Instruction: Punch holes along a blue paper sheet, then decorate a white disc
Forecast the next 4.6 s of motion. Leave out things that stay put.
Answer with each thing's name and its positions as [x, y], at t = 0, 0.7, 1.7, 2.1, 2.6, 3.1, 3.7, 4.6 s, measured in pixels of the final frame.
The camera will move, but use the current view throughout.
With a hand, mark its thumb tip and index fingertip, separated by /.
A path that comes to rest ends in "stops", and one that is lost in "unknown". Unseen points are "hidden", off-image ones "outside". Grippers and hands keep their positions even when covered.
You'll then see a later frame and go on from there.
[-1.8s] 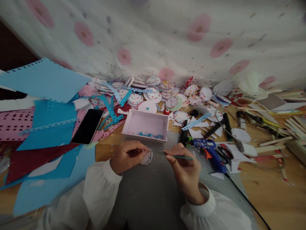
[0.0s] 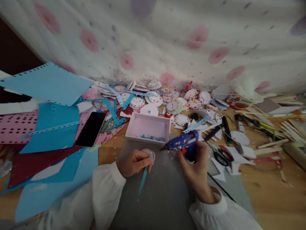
teal tweezers: [144, 175] [145, 174] [145, 175] [149, 174] [165, 167] [175, 162] [166, 162] [167, 162]
blue hot glue gun: [185, 142] [183, 148] [197, 142] [209, 147] stops
left hand: [156, 159]/[147, 174] [157, 159]/[149, 173] [156, 160]/[148, 173] [157, 157]/[152, 170] [164, 151]/[161, 167] [150, 169]/[154, 148] [149, 167]/[151, 150] [149, 167]/[151, 149]
right hand: [181, 150]/[192, 143] [180, 154]/[189, 147] [190, 148]/[205, 143] [204, 153]/[211, 150] [166, 173]/[166, 183] [171, 159]/[176, 162] [165, 161]/[169, 165] [166, 163]/[169, 165]

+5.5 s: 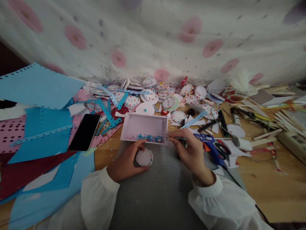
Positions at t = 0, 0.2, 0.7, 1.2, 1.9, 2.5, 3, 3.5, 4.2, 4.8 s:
teal tweezers: [176, 138] [167, 138] [165, 136] [179, 147] [170, 154] [170, 152] [170, 153] [150, 170] [138, 176] [138, 180]
left hand: [147, 168]/[146, 141] [147, 168]/[146, 141] [147, 168]/[146, 139] [146, 168]/[150, 145] [144, 153]/[146, 153] [145, 153]/[147, 153] [144, 153]/[147, 151] [142, 162]/[145, 173] [143, 160]/[137, 172] [144, 164]/[138, 174]
right hand: [171, 137]/[169, 138] [163, 136]/[161, 138] [162, 134]/[159, 136] [175, 147]/[174, 149] [165, 153]/[164, 156] [168, 151]/[167, 152] [170, 151]/[169, 153] [156, 184]/[149, 186] [204, 150]/[216, 147] [206, 150]/[217, 150]

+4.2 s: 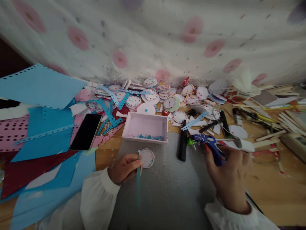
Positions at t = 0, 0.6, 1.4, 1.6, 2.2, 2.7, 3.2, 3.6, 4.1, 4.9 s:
teal tweezers: [139, 176] [139, 180] [138, 179] [138, 180] [138, 179] [138, 179] [138, 179] [138, 180] [138, 179] [144, 183]
blue hot glue gun: [210, 144] [212, 145] [174, 139] [173, 140] [170, 142] [170, 142] [170, 142] [170, 142] [171, 143] [211, 150]
right hand: [206, 150]/[217, 147] [207, 150]/[219, 150] [173, 147]/[180, 139] [173, 149]/[178, 140] [171, 150]/[175, 142] [171, 150]/[175, 142] [171, 151]/[175, 141] [171, 151]/[174, 142] [172, 150]/[176, 142] [202, 165]/[210, 156]

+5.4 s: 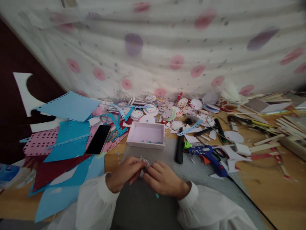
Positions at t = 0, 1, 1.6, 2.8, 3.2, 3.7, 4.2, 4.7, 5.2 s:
teal tweezers: [148, 176] [165, 160] [160, 161] [165, 161] [162, 133] [154, 137] [169, 141] [169, 147] [166, 148]
left hand: [151, 161]/[141, 175] [144, 171]/[147, 155] [144, 171]/[146, 155] [143, 171]/[144, 143] [144, 171]/[144, 142] [144, 172]/[143, 140] [138, 160]/[147, 147] [148, 151]/[148, 151] [147, 151]/[148, 153]
right hand: [147, 175]/[144, 177] [161, 158]/[161, 157] [158, 160]/[157, 160] [161, 162]/[161, 159] [160, 134]/[158, 134] [153, 136]/[151, 138] [166, 140]/[165, 141] [162, 147]/[162, 148] [161, 148]/[161, 149]

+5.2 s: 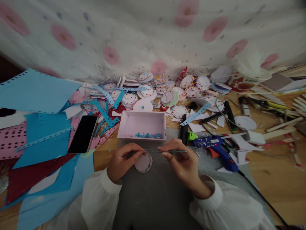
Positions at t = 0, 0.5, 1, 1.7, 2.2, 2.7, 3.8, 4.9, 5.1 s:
teal tweezers: [169, 151] [169, 151] [175, 157] [137, 169] [131, 165] [126, 168] [130, 167] stops
blue hot glue gun: [215, 146] [215, 146] [215, 146] [215, 146] [213, 145] hidden [173, 139] stops
pink tray of beads: [142, 126] [142, 126] [142, 126] [142, 126] [144, 125] [147, 121] stops
left hand: [143, 151]/[145, 153] [143, 153]/[146, 154] [133, 146]/[139, 147] [137, 147]/[137, 158] [136, 143]/[134, 155] [137, 150]/[131, 163] [142, 153]/[136, 164] stops
right hand: [162, 151]/[162, 152] [161, 151]/[161, 152] [176, 154]/[170, 158] [181, 157]/[174, 158] [208, 152]/[225, 151] unknown

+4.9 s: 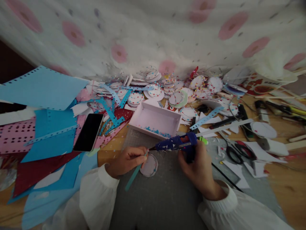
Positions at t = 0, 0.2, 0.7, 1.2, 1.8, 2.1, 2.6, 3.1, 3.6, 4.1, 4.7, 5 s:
teal tweezers: [136, 171] [136, 170] [136, 171] [136, 170] [164, 179] [189, 165] [178, 165] [172, 166] [171, 167] [170, 168] [198, 164] [192, 152]
blue hot glue gun: [182, 142] [182, 142] [192, 138] [227, 145] [231, 148] stops
left hand: [147, 157]/[141, 168] [147, 158]/[141, 168] [148, 157]/[139, 168] [145, 154]/[140, 165] [164, 161]/[155, 179] [155, 180]/[154, 151] [150, 181]/[151, 159] [151, 180]/[150, 160] [151, 180]/[150, 160] [151, 180]/[151, 160] [145, 179]/[144, 134] [137, 146]/[138, 134]
right hand: [182, 150]/[185, 142] [182, 149]/[185, 142] [186, 144]/[196, 138] [226, 153]/[240, 148] [169, 184]/[163, 191] [184, 162]/[184, 165] [173, 163]/[172, 164] [169, 164]/[167, 165] [167, 166]/[166, 167] [166, 168]/[166, 169] [185, 157]/[190, 154] [184, 150]/[185, 149]

